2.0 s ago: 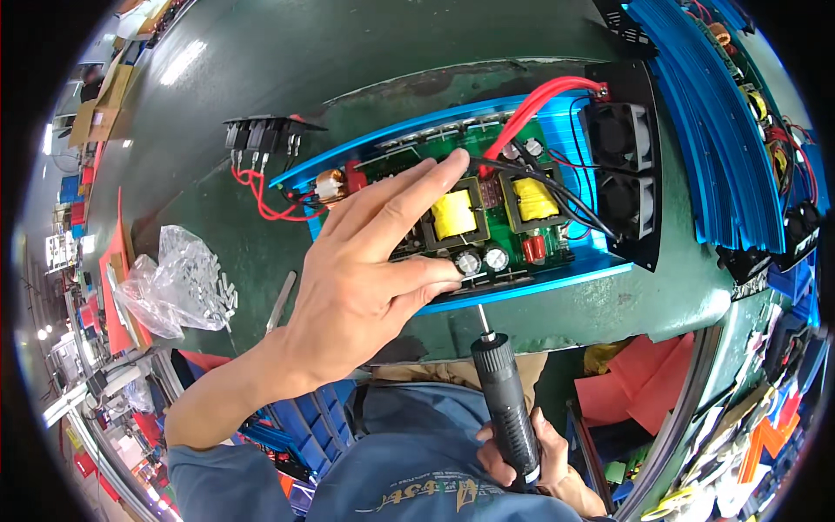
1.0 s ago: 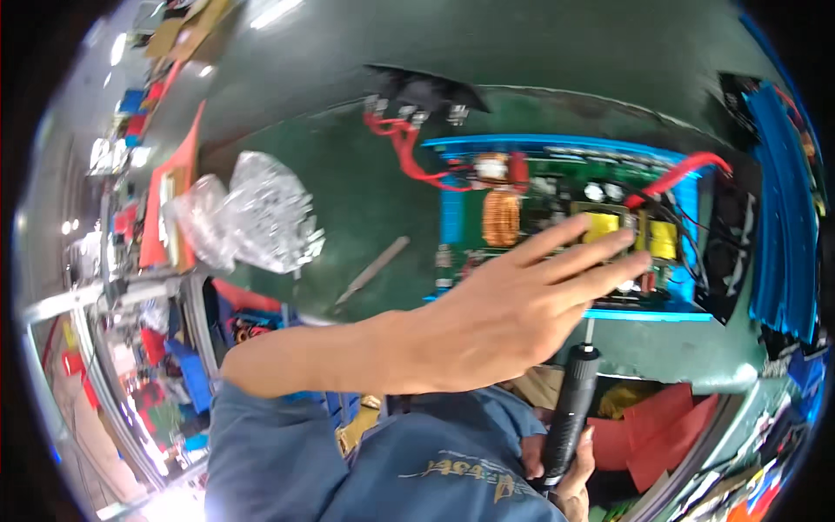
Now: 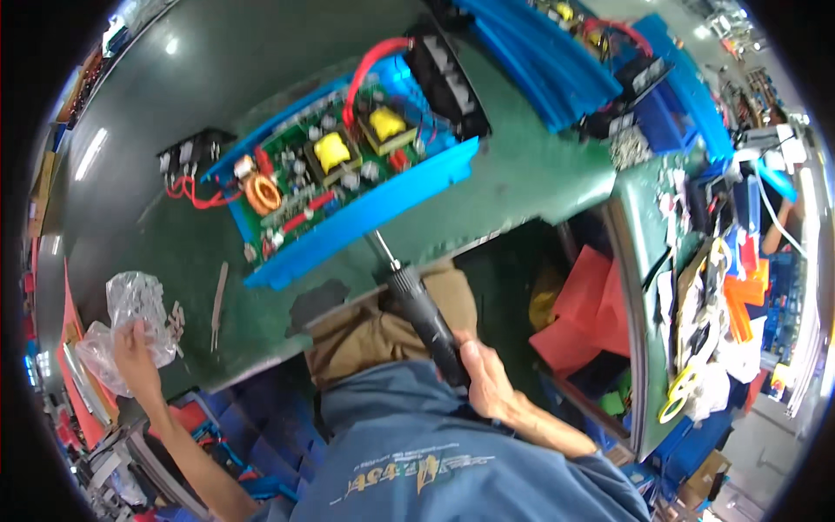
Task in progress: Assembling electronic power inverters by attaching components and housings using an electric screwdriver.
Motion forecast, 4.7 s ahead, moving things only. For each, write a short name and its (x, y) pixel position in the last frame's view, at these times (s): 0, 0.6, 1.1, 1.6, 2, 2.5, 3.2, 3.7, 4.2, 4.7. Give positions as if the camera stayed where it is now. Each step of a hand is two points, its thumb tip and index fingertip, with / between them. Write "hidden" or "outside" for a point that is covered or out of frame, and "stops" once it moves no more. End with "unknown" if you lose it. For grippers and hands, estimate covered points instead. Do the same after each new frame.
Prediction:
black electric screwdriver: (427, 320) (386, 321) (381, 319) (390, 337) (394, 336) (422, 319) (444, 318) (391, 322) (386, 320) (386, 329)
small metal clamp plate: hidden hidden hidden hidden hidden hidden hidden (170, 315) (222, 218) (291, 223)
left hand: (133, 324)/(134, 323) (283, 211)/(283, 202) (285, 212)/(288, 201) (308, 239)/(311, 223) (301, 273)/(314, 236) (334, 244)/(334, 218) (173, 319)/(159, 310) (169, 322)/(161, 314) (210, 229)/(209, 212) (276, 234)/(273, 225)
right hand: (467, 341)/(434, 350) (428, 340)/(405, 323) (429, 334)/(398, 338) (438, 343)/(385, 370) (444, 342)/(393, 375) (465, 321)/(406, 355) (483, 332)/(444, 340) (433, 350)/(413, 331) (424, 344)/(405, 322) (430, 328)/(387, 359)

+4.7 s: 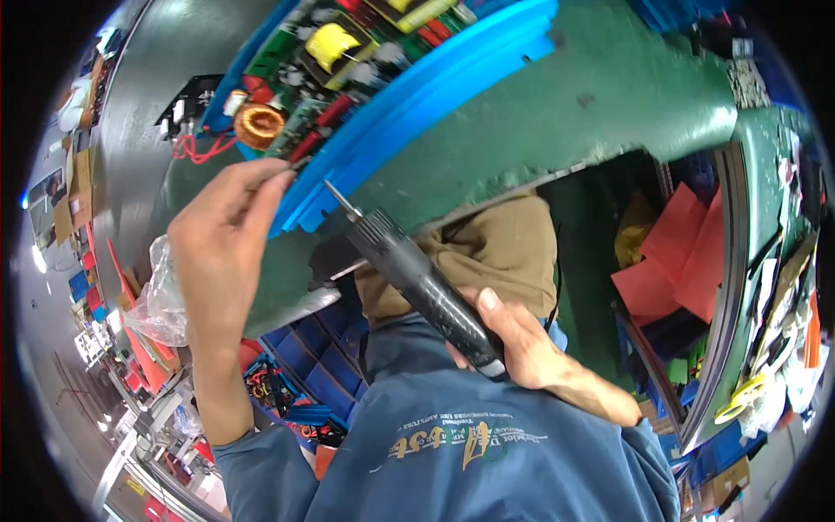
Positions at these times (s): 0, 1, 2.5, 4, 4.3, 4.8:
blue inverter chassis with circuit board: (359, 85) (359, 85) (378, 85) (146, 104) stops
black electric screwdriver: (424, 290) (451, 290) (558, 272) outside stops
small metal clamp plate: (295, 166) (326, 171) hidden hidden hidden hidden
left hand: (275, 184)/(273, 173) (307, 203)/(304, 187) (355, 192)/(330, 152) outside outside (188, 33)/(204, 37)
right hand: (483, 289)/(433, 315) (514, 281)/(453, 324) (597, 316)/(550, 289) (495, 118)/(499, 74) (459, 127)/(456, 88) (445, 112)/(453, 74)

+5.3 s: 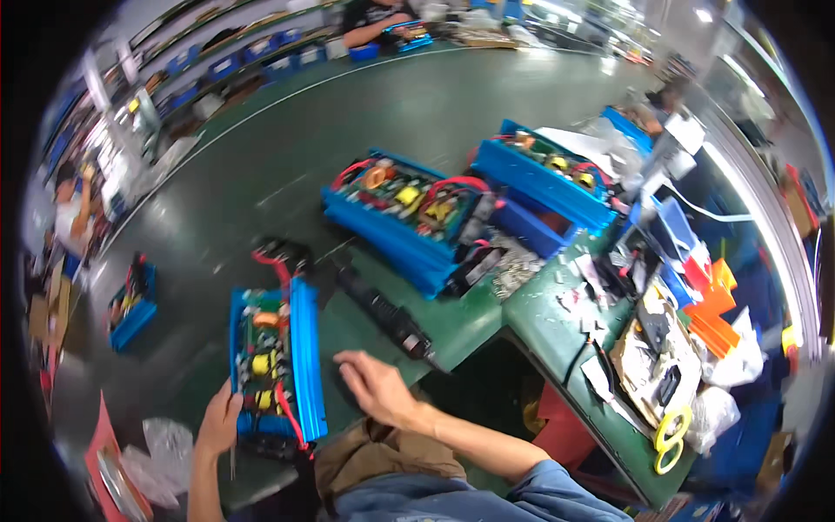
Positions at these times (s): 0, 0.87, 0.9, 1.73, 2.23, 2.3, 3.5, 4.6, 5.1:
blue inverter chassis with circuit board: (274, 363) (285, 365) (285, 369) (289, 386) (283, 382) (287, 376) (270, 374) stops
metal tweezers: (234, 459) (230, 447) (230, 447) (212, 466) hidden hidden (193, 461) (206, 478) (261, 427)
black end panel with two fans: (274, 446) (215, 433) (215, 433) (215, 433) (212, 424) stops
black end panel with power sockets: (282, 253) (266, 313) (266, 313) (266, 313) (339, 292) (349, 285) (335, 312) (321, 290) (321, 290)
left hand: (232, 393)/(234, 373) (246, 457)/(236, 446) (245, 457)/(237, 447) (224, 483)/(213, 468) (242, 446)/(220, 436) (237, 446)/(220, 436) (193, 455)/(188, 451) (212, 463)/(203, 455) (270, 452)/(258, 429)
right hand: (342, 371)/(337, 357) (302, 392)/(289, 381) (304, 395)/(289, 384) (357, 363)/(346, 341) (388, 322)/(394, 286) (390, 319)/(393, 287) (359, 336)/(350, 331) (266, 468)/(248, 443) (322, 422)/(316, 414)

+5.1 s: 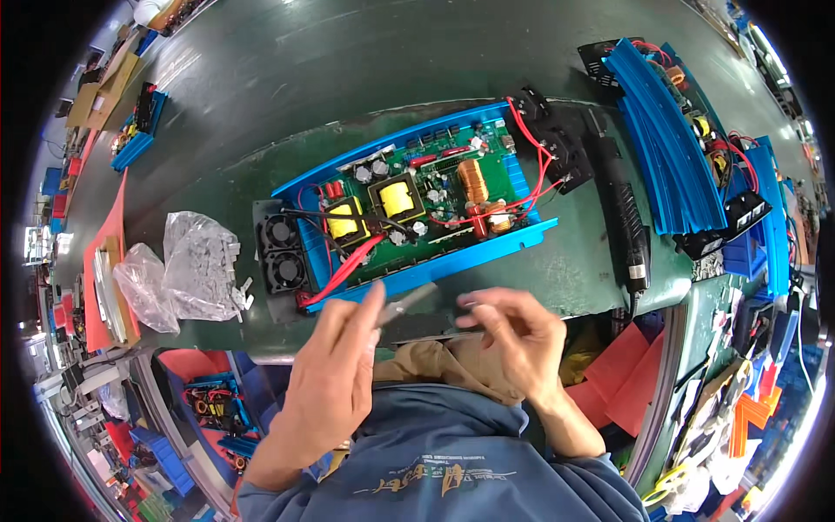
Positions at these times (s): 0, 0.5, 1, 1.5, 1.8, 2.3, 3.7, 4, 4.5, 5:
black electric screwdriver: (621, 209) (621, 209) (621, 209) (621, 251) (490, 347) (444, 350) (493, 380) (488, 377) stops
metal tweezers: (402, 305) (371, 308) (388, 302) (334, 251) (350, 247) (350, 246) (385, 297) (391, 297) (392, 286) (389, 289)
small metal clamp plate: (466, 308) (472, 309) (464, 314) (397, 238) hidden hidden (438, 257) stops
left hand: (380, 339)/(379, 297) (395, 315)/(392, 303) (401, 309)/(395, 288) (334, 250)/(328, 233) (366, 241)/(360, 224) (372, 239)/(361, 219) (397, 283)/(400, 264) (404, 286)/(407, 267) (405, 282)/(406, 253) (410, 282)/(408, 254)
right hand: (472, 312)/(468, 296) (477, 311)/(475, 297) (470, 316)/(468, 295) (608, 271)/(642, 244) (489, 412)/(501, 374) (451, 409)/(462, 366) (536, 381)/(479, 410) (531, 382)/(474, 405) stops

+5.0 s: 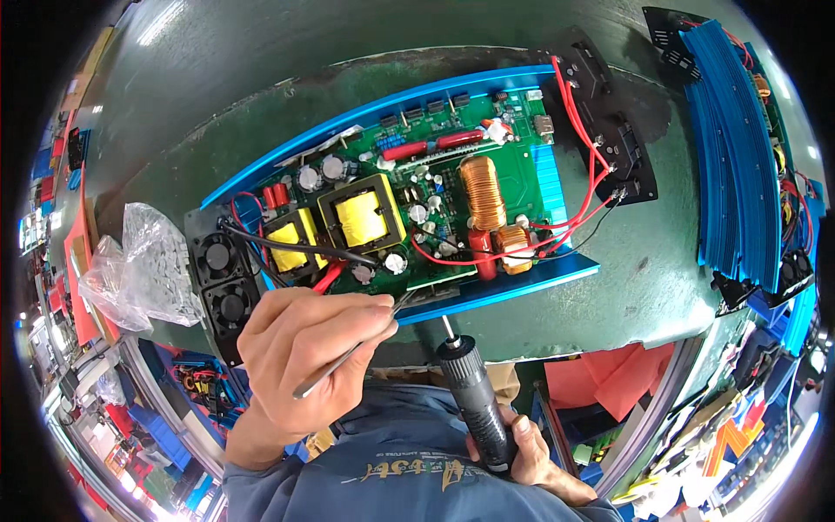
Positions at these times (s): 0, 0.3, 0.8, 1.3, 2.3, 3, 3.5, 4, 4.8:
black electric screwdriver: (475, 401) (473, 398) (462, 397) (457, 398) (470, 393) (481, 398) (551, 371) (544, 364) (511, 370)
metal tweezers: (352, 348) (355, 352) hidden hidden hidden hidden (208, 314) (212, 320) (212, 320)
black end panel with two fans: (222, 281) (222, 281) (222, 281) (222, 281) (222, 281) (222, 281) (222, 281) (207, 272) hidden
left hand: (384, 324)/(375, 308) (380, 324)/(377, 319) (265, 387)/(276, 341) (319, 294)/(308, 242) (390, 345)/(385, 303) (380, 335)/(400, 295) (209, 310)/(187, 291) (295, 369)/(204, 322) (218, 185)/(142, 38)
right hand: (524, 420)/(461, 413) (523, 420)/(458, 413) (469, 445)/(452, 422) (465, 444)/(457, 415) (469, 442)/(458, 411) (515, 391)/(440, 428) (575, 388)/(527, 359) (566, 382)/(521, 352) (532, 394)/(494, 358)

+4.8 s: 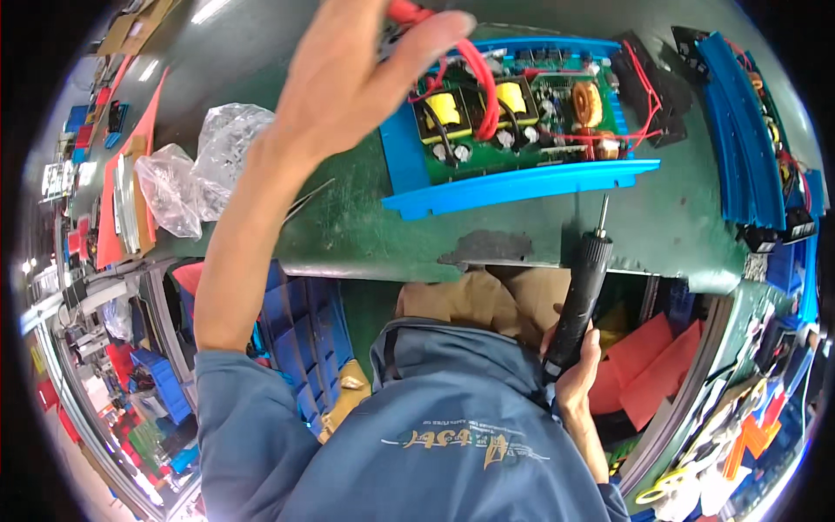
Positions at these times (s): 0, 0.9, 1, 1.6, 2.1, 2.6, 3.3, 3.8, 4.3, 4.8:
black electric screwdriver: (579, 300) (479, 293) (477, 292) (466, 310) (479, 331) (483, 332) (483, 329) (484, 327) (493, 336) (520, 316)
small metal clamp plate: hidden (342, 141) (384, 152) (420, 175) (449, 195) (447, 199) hidden hidden hidden hidden
left hand: (457, 28)/outside (325, 148)/(331, 139) (359, 152)/(369, 141) (407, 171)/(409, 169) (412, 203)/(420, 192) (411, 207)/(419, 194) (389, 250)/(422, 187) (386, 255)/(418, 199) (403, 237)/(412, 203) (288, 184)/(283, 174)
right hand: (595, 330)/(555, 305) (510, 336)/(500, 309) (508, 335)/(498, 310) (503, 331)/(461, 353) (511, 351)/(471, 351) (525, 354)/(469, 354) (516, 362)/(481, 345) (502, 355)/(487, 348) (526, 336)/(449, 354) (551, 349)/(524, 324)

